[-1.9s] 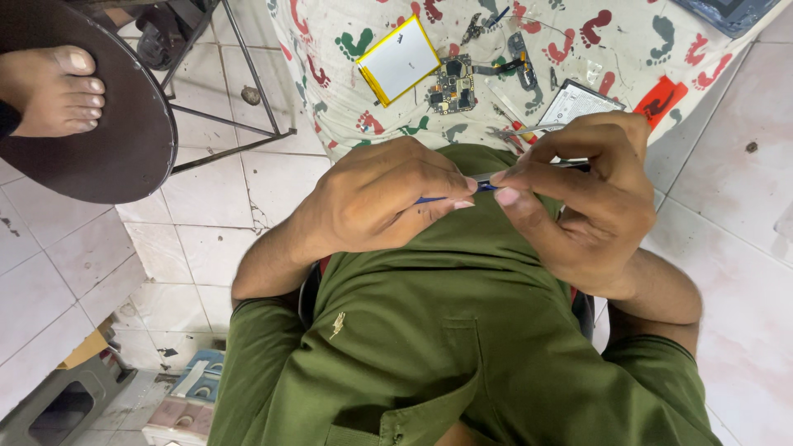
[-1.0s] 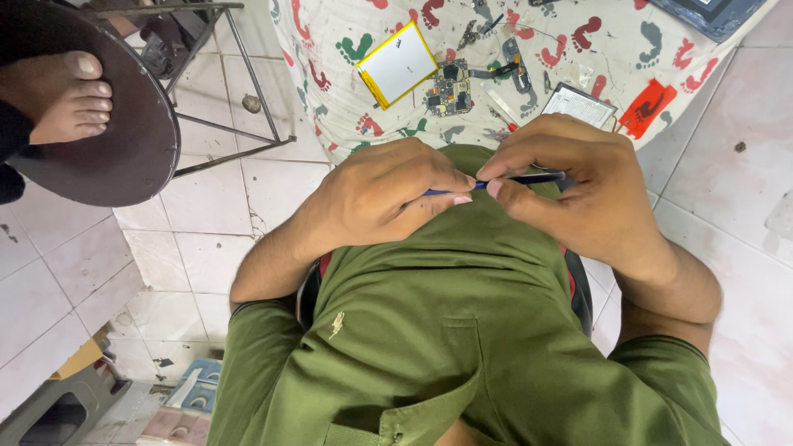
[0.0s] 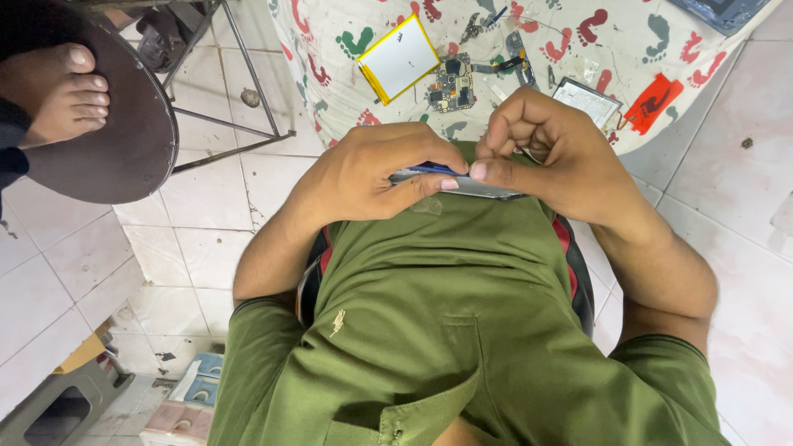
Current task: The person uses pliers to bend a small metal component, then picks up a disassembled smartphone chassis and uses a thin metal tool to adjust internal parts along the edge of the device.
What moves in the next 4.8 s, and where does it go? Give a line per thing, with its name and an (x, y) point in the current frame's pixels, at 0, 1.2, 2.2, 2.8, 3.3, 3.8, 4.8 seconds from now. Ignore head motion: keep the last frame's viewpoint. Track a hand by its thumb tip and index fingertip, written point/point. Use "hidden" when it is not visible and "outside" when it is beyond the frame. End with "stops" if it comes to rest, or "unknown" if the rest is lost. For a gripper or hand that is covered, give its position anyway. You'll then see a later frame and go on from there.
blue smartphone chassis with silver inner plate: (454, 182) (455, 173) (437, 166) (430, 184) (385, 153) (347, 145) (352, 144)
left hand: (448, 185)/(456, 168) (446, 166)/(435, 147) (420, 179)/(436, 150) (303, 192)/(436, 155) (272, 109)/(382, 105) (240, 99)/(346, 105) (251, 84)/(352, 89)
right hand: (480, 176)/(490, 147) (483, 173)/(470, 157) (475, 172)/(474, 159) (486, 171)/(497, 155) (490, 109)/(492, 101) (427, 67)/(418, 58) (421, 64)/(425, 57)

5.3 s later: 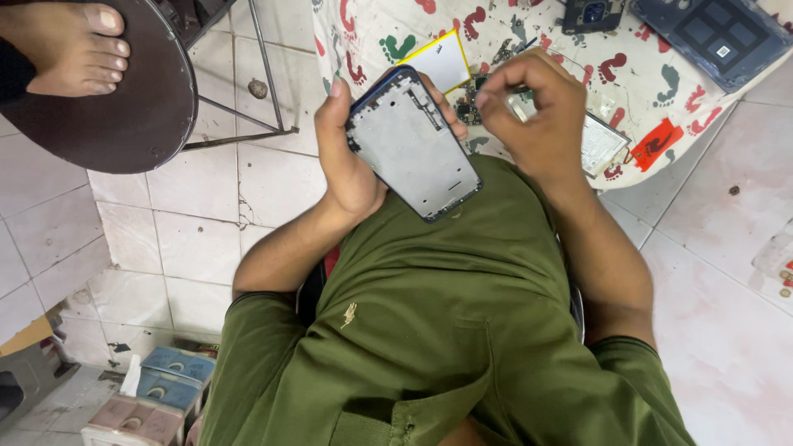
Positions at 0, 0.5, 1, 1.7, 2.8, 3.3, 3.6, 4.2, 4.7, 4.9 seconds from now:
blue smartphone chassis with silver inner plate: (413, 145) (430, 169) (439, 197) (453, 162) (465, 175) (470, 191) (474, 199) (468, 189) (472, 196) (474, 201)
left hand: (330, 78)/(432, 91) (352, 146)/(454, 140) (378, 223)/(465, 152) (368, 85)/(471, 112) (418, 112)/(483, 117) (420, 160)/(487, 155) (425, 187)/(492, 163) (394, 115)/(487, 149) (405, 143)/(491, 166) (407, 155)/(490, 167)
right hand: (479, 98)/(487, 96) (472, 155)/(488, 150) (473, 176)/(494, 168) (514, 152)/(528, 136) (502, 153)/(507, 149) (503, 171)/(529, 152) (508, 180)/(525, 170) (512, 173)/(522, 159) (514, 180)/(527, 164) (510, 184)/(526, 169)

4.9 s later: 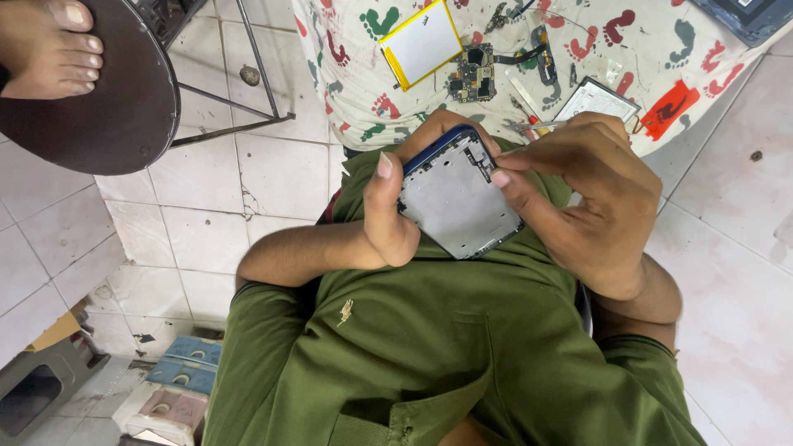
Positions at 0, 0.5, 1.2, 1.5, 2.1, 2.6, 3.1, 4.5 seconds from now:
blue smartphone chassis with silver inner plate: (460, 193) (461, 188) (460, 186) (463, 185) (449, 200) (449, 207) (454, 219) (459, 214)
left hand: (381, 148)/(479, 155) (385, 128)/(482, 151) (388, 126)/(484, 149) (377, 137)/(482, 150) (365, 194)/(481, 158) (370, 223)/(483, 168) (394, 255)/(486, 175) (400, 227)/(491, 175)
right hand: (499, 173)/(515, 156) (506, 170)/(523, 158) (505, 174)/(491, 168) (510, 166)/(528, 157) (501, 176)/(519, 177) (499, 187)/(524, 191) (503, 192)/(530, 190) (499, 206)/(522, 182)

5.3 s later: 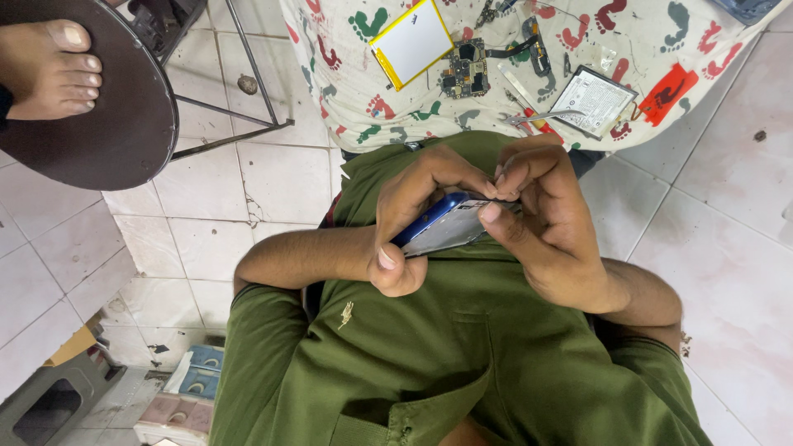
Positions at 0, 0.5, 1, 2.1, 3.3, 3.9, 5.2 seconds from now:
blue smartphone chassis with silver inner plate: (446, 222) (455, 208) (451, 183) (448, 182) (459, 171) (470, 179) (466, 177)
left hand: (388, 249)/(478, 183) (378, 205)/(484, 182) (369, 145)/(473, 154) (368, 132)/(468, 154) (436, 144)/(480, 123) (477, 166)/(475, 131) (470, 161)/(469, 131)
right hand: (486, 216)/(506, 186) (485, 214)/(511, 169) (491, 190)/(519, 147) (497, 188)/(505, 164) (502, 174)/(511, 148) (500, 177)/(507, 154) (494, 177)/(502, 154)

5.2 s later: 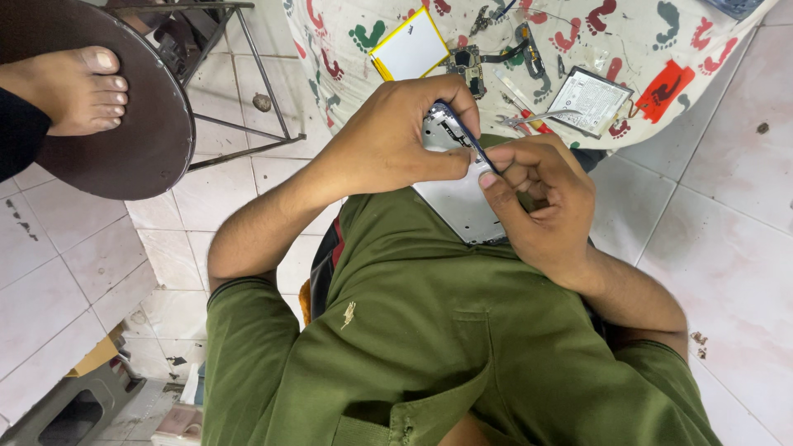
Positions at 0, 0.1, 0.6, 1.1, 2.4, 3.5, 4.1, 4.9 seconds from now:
blue smartphone chassis with silver inner plate: (461, 177) (461, 177) (460, 176) (458, 171) (459, 176) (468, 140) (470, 132) (484, 160)
left hand: (463, 162)/(461, 133) (464, 162)/(460, 131) (463, 160)/(461, 130) (458, 153)/(465, 118) (456, 158)/(462, 124) (461, 85)/(467, 72) (459, 79)/(478, 51) (476, 148)/(483, 116)
right hand: (490, 177)/(495, 154) (489, 177)/(496, 154) (490, 176)/(496, 153) (489, 171)/(496, 141) (489, 172)/(491, 148) (491, 125)/(475, 91) (494, 119)/(488, 70) (512, 170)/(516, 137)

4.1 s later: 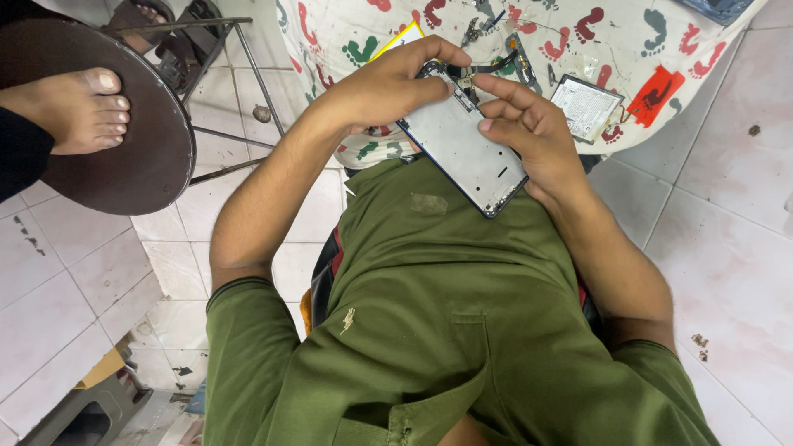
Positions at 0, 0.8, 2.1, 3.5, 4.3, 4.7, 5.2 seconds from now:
blue smartphone chassis with silver inner plate: (461, 141) (471, 169) (465, 133) (446, 143) (417, 157) (438, 174) (435, 180)
thin flat metal tool: (504, 101) (504, 101) (504, 101) (504, 101) (496, 99) (548, 148) (520, 167)
left hand: (448, 91)/(467, 63) (461, 158)/(466, 127) (448, 79)/(463, 69) (426, 114)/(417, 103) (386, 127)/(389, 116) (413, 137)/(427, 130) (421, 144)/(434, 136)
right hand: (483, 129)/(476, 81) (500, 178)/(501, 146) (489, 121)/(491, 86) (548, 101)/(545, 87) (507, 103)/(514, 100) (540, 138)/(585, 125) (490, 164)/(520, 157)

